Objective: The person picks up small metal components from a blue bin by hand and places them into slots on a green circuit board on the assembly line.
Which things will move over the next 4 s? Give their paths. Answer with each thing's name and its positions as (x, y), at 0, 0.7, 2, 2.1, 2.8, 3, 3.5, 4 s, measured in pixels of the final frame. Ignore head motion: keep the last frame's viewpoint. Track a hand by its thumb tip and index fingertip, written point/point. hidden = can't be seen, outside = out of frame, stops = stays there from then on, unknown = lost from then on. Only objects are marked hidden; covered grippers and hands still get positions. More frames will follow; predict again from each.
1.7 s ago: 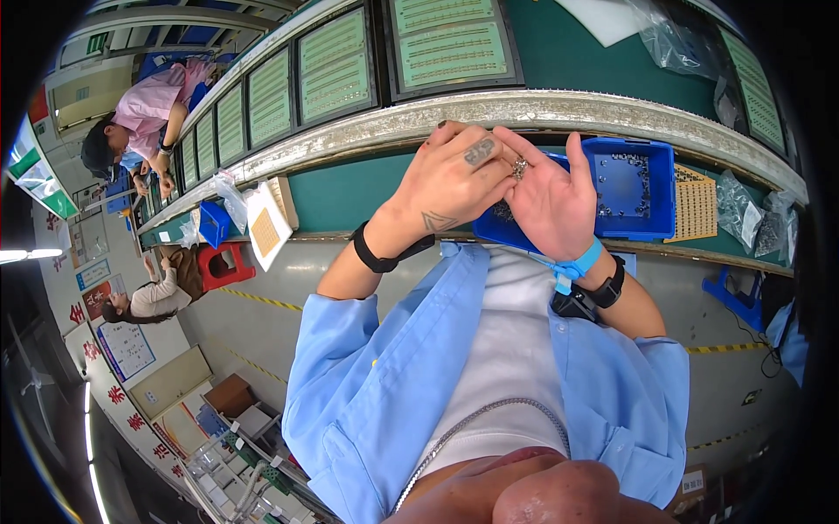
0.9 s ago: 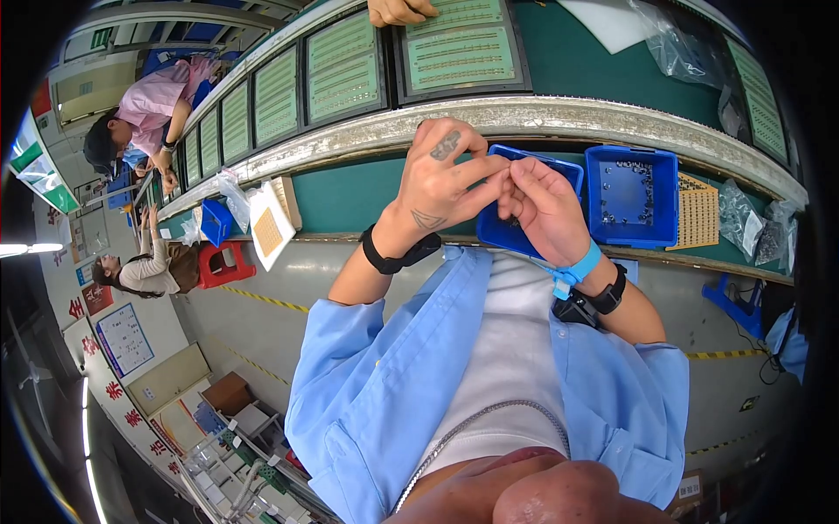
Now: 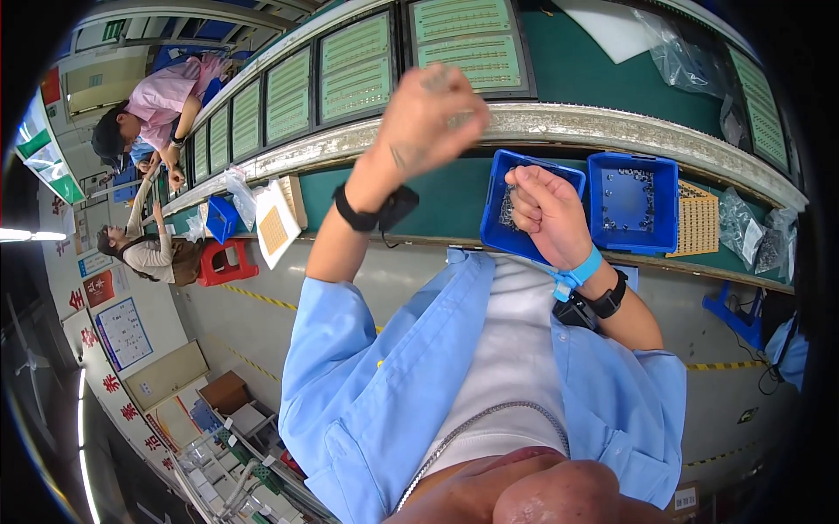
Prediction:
left hand: (481, 128)/(484, 121) (480, 56)/(474, 52) (502, 182)/(509, 173) (502, 182)/(509, 173) (493, 175)/(498, 165) (503, 174)/(506, 166) (502, 164)/(503, 159) (499, 168)/(503, 160)
right hand: (519, 170)/(508, 182) (528, 179)/(516, 190) (558, 139)/(491, 137) (557, 139)/(489, 137) unknown

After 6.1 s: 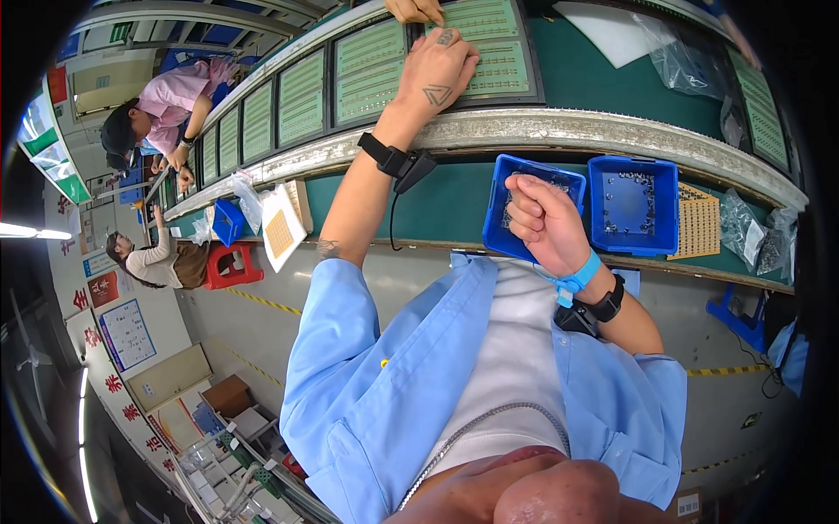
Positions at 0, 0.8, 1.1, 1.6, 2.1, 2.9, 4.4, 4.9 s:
handful of small metal components: hidden (525, 194) (518, 179) (516, 186) hidden hidden (532, 190) (518, 177)
left hand: (476, 60)/(471, 56) (458, 64)/(459, 59) (498, 171)/(502, 161) (496, 179)/(501, 173) (503, 167)/(506, 161) (495, 181)/(497, 174) (481, 92)/(478, 85) (500, 181)/(507, 168)

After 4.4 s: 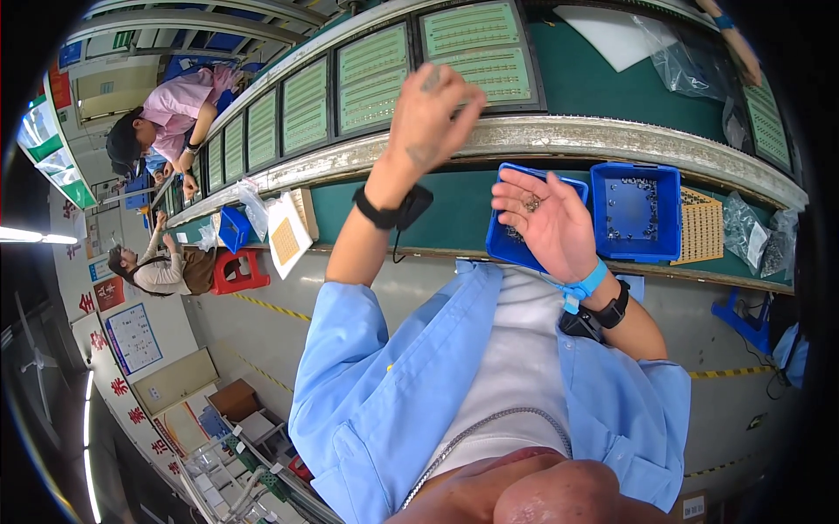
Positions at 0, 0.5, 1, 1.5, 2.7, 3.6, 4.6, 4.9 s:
handful of small metal components: (531, 203) (518, 191) (520, 202) hidden (530, 219) (515, 204) hidden hidden
left hand: (480, 106)/(477, 99) (500, 194)/(507, 182) (498, 194)/(502, 185) (489, 194)/(489, 185) (465, 73)/(464, 68) (505, 197)/(514, 189) (490, 196)/(489, 187) (482, 181)/(484, 173)
right hand: (548, 173)/(500, 175) (567, 155)/(490, 158) (536, 168)/(490, 170) (508, 189)/(499, 197) (525, 198)/(500, 197) (555, 166)/(489, 166) (507, 189)/(504, 201) (506, 190)/(493, 192)

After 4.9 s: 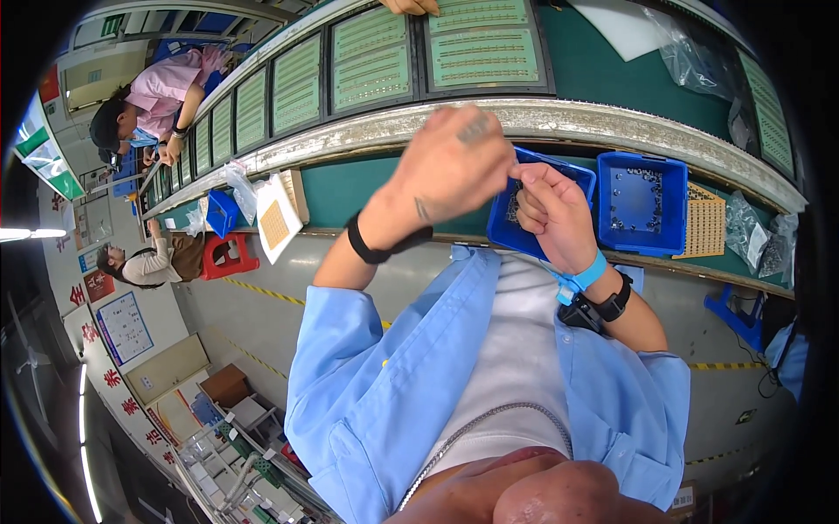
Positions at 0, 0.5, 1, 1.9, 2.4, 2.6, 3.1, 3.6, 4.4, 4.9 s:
left hand: (502, 164)/(506, 156) (469, 53)/(466, 49) (481, 49)/(477, 45) (503, 178)/(517, 166) (505, 184)/(510, 174) (502, 178)/(506, 169) (506, 181)/(513, 170) (501, 177)/(507, 170) (467, 46)/(458, 45) (469, 48)/(462, 47)
right hand: (526, 176)/(512, 177) (529, 190)/(512, 188) (534, 183)/(520, 182) (572, 142)/(495, 141) (549, 149)/(498, 150) (523, 171)/(502, 179) (521, 172)/(512, 175) (518, 173)/(507, 173) (536, 187)/(514, 181) (536, 189)/(513, 184)

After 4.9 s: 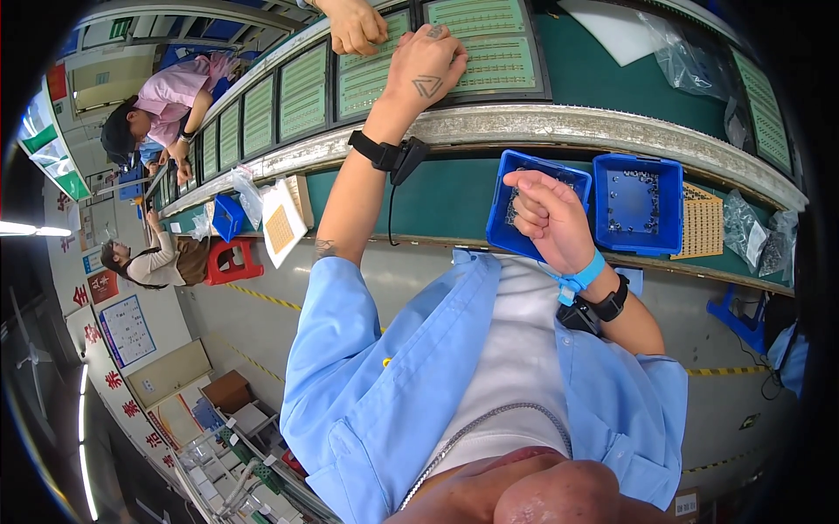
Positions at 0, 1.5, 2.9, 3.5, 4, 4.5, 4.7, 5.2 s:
left hand: (463, 56)/(457, 55) (511, 181)/(518, 172) (503, 172)/(505, 162) (502, 161)/(502, 151) (502, 163)/(502, 155) (469, 81)/(466, 76) (471, 59)/(467, 56) (479, 55)/(474, 52)
right hand: (524, 183)/(503, 179) (550, 149)/(501, 144) (546, 147)/(491, 148) (519, 159)/(501, 165) (516, 162)/(511, 171) (524, 165)/(507, 165) (525, 170)/(508, 169) unknown

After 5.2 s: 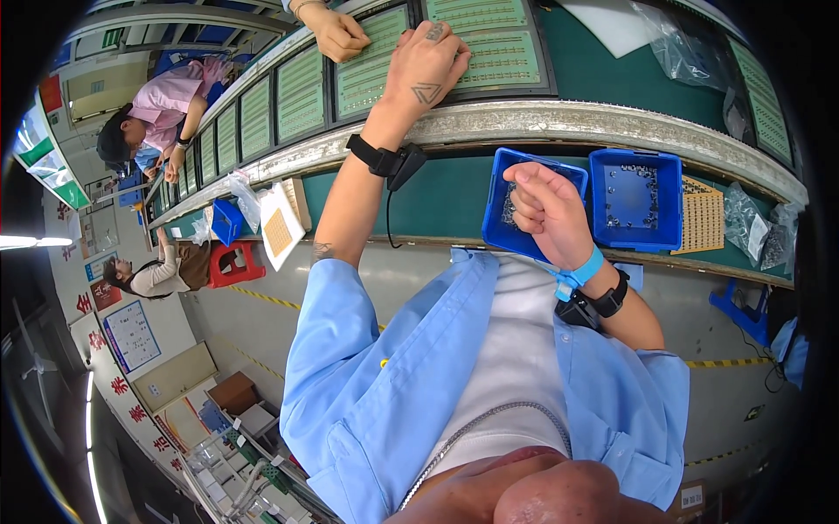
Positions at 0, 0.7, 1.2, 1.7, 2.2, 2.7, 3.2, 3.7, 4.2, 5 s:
handful of small metal components: hidden hidden (523, 183) (511, 202) hidden hidden hidden hidden hidden hidden
left hand: (467, 55)/(461, 53) (471, 57)/(467, 54) (508, 174)/(516, 165) (511, 188)/(509, 179) (496, 176)/(491, 168) (496, 184)/(490, 175) (510, 189)/(509, 185) (488, 187)/(484, 182) (489, 176)/(492, 172) (457, 54)/(454, 51)

